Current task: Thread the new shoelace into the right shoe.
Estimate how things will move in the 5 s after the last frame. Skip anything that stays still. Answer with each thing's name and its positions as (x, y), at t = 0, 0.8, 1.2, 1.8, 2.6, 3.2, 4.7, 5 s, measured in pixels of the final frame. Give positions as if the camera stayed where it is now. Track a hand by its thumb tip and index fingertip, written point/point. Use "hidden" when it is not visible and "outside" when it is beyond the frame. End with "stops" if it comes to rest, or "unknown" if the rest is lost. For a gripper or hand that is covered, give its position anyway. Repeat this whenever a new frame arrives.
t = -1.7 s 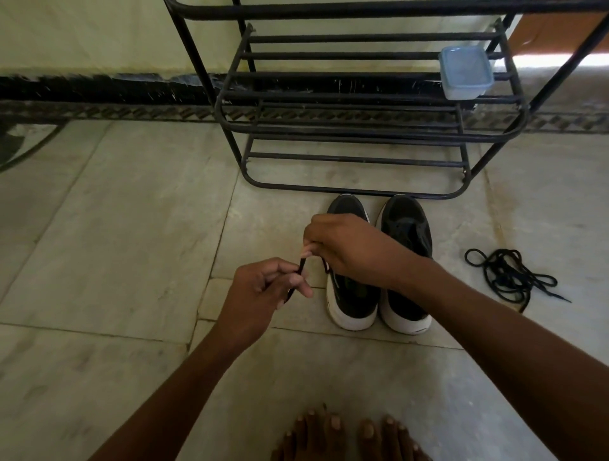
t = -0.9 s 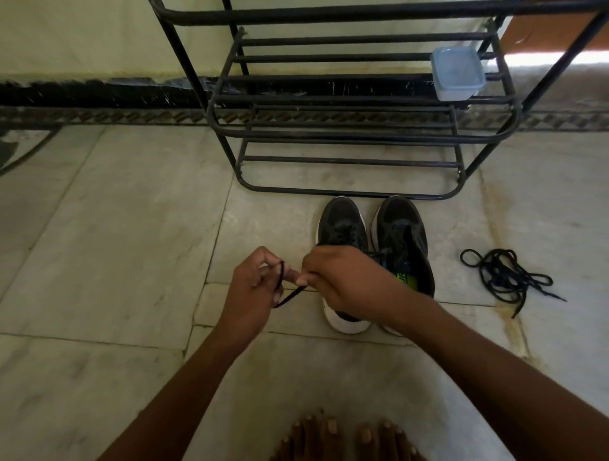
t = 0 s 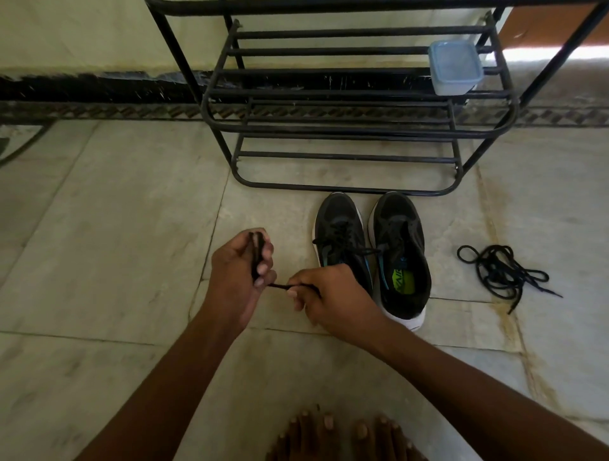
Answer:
black shoelace: (259, 271) (276, 277) (271, 279) (260, 291) (303, 326) (327, 326) (393, 365) (396, 365)
left hand: (256, 241)/(270, 243) (271, 253)/(285, 253) (256, 267)/(257, 267) (246, 267)/(257, 272) (271, 260)/(280, 254) (323, 273)/(329, 270) (403, 239)/(401, 233) (389, 229)/(403, 244)
right hand: (292, 282)/(293, 303) (295, 285)/(294, 299) (316, 256)/(314, 272) (302, 279)/(298, 286) (280, 284)/(277, 284) (346, 263)/(342, 274) (401, 254)/(395, 264) (406, 266)/(400, 271)

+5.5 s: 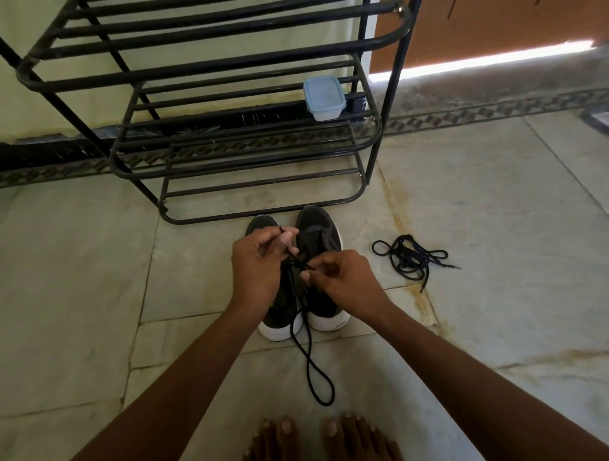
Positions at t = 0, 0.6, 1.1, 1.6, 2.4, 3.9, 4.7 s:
black shoelace: (306, 350) (306, 348) (306, 351) (307, 349) (308, 353) (308, 353) (331, 220)
left hand: (284, 236)/(292, 232) (313, 233)/(319, 235) (311, 235)/(318, 237) (314, 234)/(315, 240) (315, 236)/(320, 235) (313, 230)/(320, 231) (318, 235)/(319, 232)
right hand: (304, 272)/(306, 270) (327, 263)/(330, 250) (335, 244)/(328, 245) (336, 242)/(329, 242) (335, 243)/(329, 244) (329, 227)/(328, 229) (352, 194)/(348, 203)

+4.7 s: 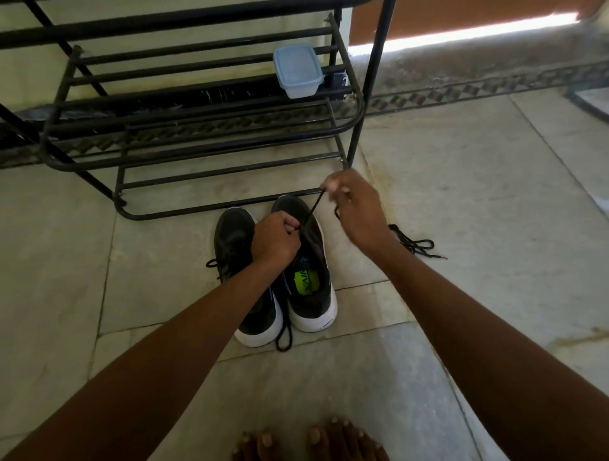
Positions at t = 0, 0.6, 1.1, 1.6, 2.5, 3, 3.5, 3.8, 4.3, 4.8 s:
black shoelace: (310, 213) (312, 213) (343, 279) (358, 289) (320, 250) (274, 221) (342, 285) (343, 283) stops
left hand: (297, 229)/(298, 225) (299, 229)/(298, 225) (297, 234)/(298, 226) (279, 235)/(295, 228) (277, 221)/(282, 214) (288, 229)/(295, 214) (244, 230)/(246, 229) (221, 230)/(226, 230) (265, 209)/(274, 183) (281, 207)/(285, 200)
right hand: (333, 184)/(328, 194) (330, 197)/(328, 211) (362, 300)/(366, 300) (352, 262)/(353, 262) (320, 258)/(326, 255) (291, 251)/(289, 216) (317, 214)/(310, 214) (328, 203)/(323, 205) (295, 225)/(286, 195) (314, 222)/(309, 208)

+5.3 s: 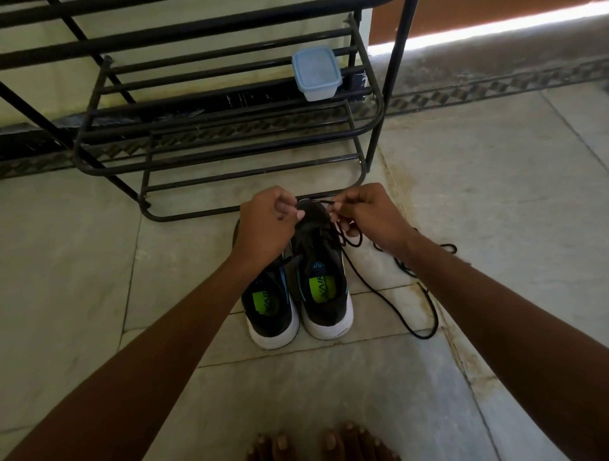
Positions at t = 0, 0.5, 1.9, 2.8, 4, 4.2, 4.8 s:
black shoelace: (368, 286) (372, 288) (424, 291) (424, 291) (421, 286) (421, 286) (356, 239)
left hand: (300, 211)/(294, 201) (319, 239)/(300, 226) (291, 237)/(297, 238) (292, 235)/(300, 235) (288, 234)/(299, 234) (288, 235)/(297, 236) (292, 239)/(298, 235)
right hand: (340, 206)/(331, 215) (337, 223)/(332, 228) (309, 235)/(303, 234) (308, 236)/(305, 238) (307, 230)/(305, 231) (311, 230)/(305, 232) (313, 233)/(306, 237)

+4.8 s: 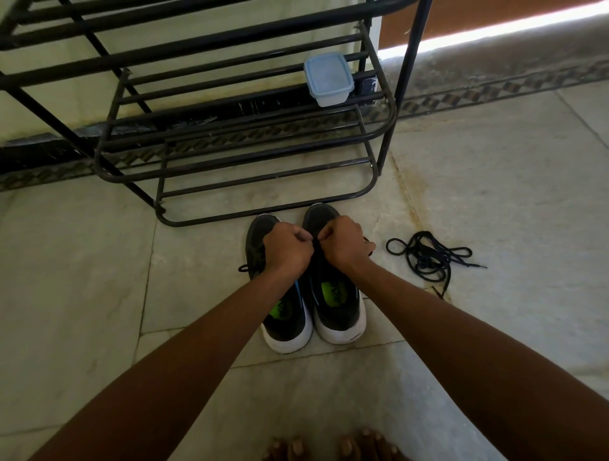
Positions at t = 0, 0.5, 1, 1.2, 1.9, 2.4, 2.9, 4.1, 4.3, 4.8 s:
black shoelace: (368, 242) (367, 241) (370, 245) (368, 242) (435, 292) (435, 290) (319, 243) (445, 307) (449, 318) (310, 231)
left hand: (305, 243)/(311, 239) (308, 244)/(310, 238) (308, 244)/(309, 235) (308, 245)/(310, 237) (308, 246)/(309, 238) (308, 246)/(309, 237) (305, 247)/(310, 235) (298, 226)/(297, 234) (282, 213)/(283, 210) (291, 199)/(287, 214)
right hand: (325, 237)/(319, 241) (326, 237)/(319, 239) (324, 240)/(318, 243) (327, 237)/(319, 239) (333, 240)/(324, 227) (332, 234)/(329, 227) (327, 238)/(332, 229) (325, 249)/(329, 238) (331, 266)/(336, 250) (341, 274)/(345, 257)

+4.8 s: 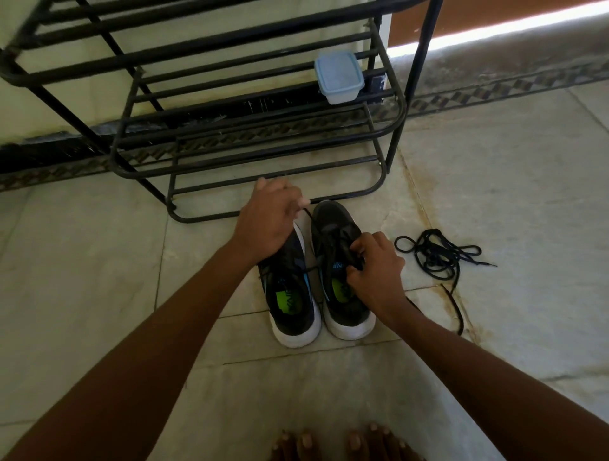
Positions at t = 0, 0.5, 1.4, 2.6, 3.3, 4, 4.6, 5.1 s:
black shoelace: (319, 226) (307, 232) (386, 285) (393, 289) (386, 279) (400, 292) (377, 266) (349, 205)
left hand: (300, 195)/(296, 209) (288, 223)/(278, 212) (294, 215)/(298, 215) (301, 219)/(304, 219) (345, 217)/(338, 198) (344, 238)/(339, 235) (311, 165)/(316, 162) (264, 18)/(273, 15)
right hand: (348, 270)/(353, 252) (349, 268)/(352, 253) (344, 218)/(344, 205) (357, 226)/(348, 233) (395, 275)/(398, 268) (450, 323)/(440, 304) (391, 188)/(392, 168) outside

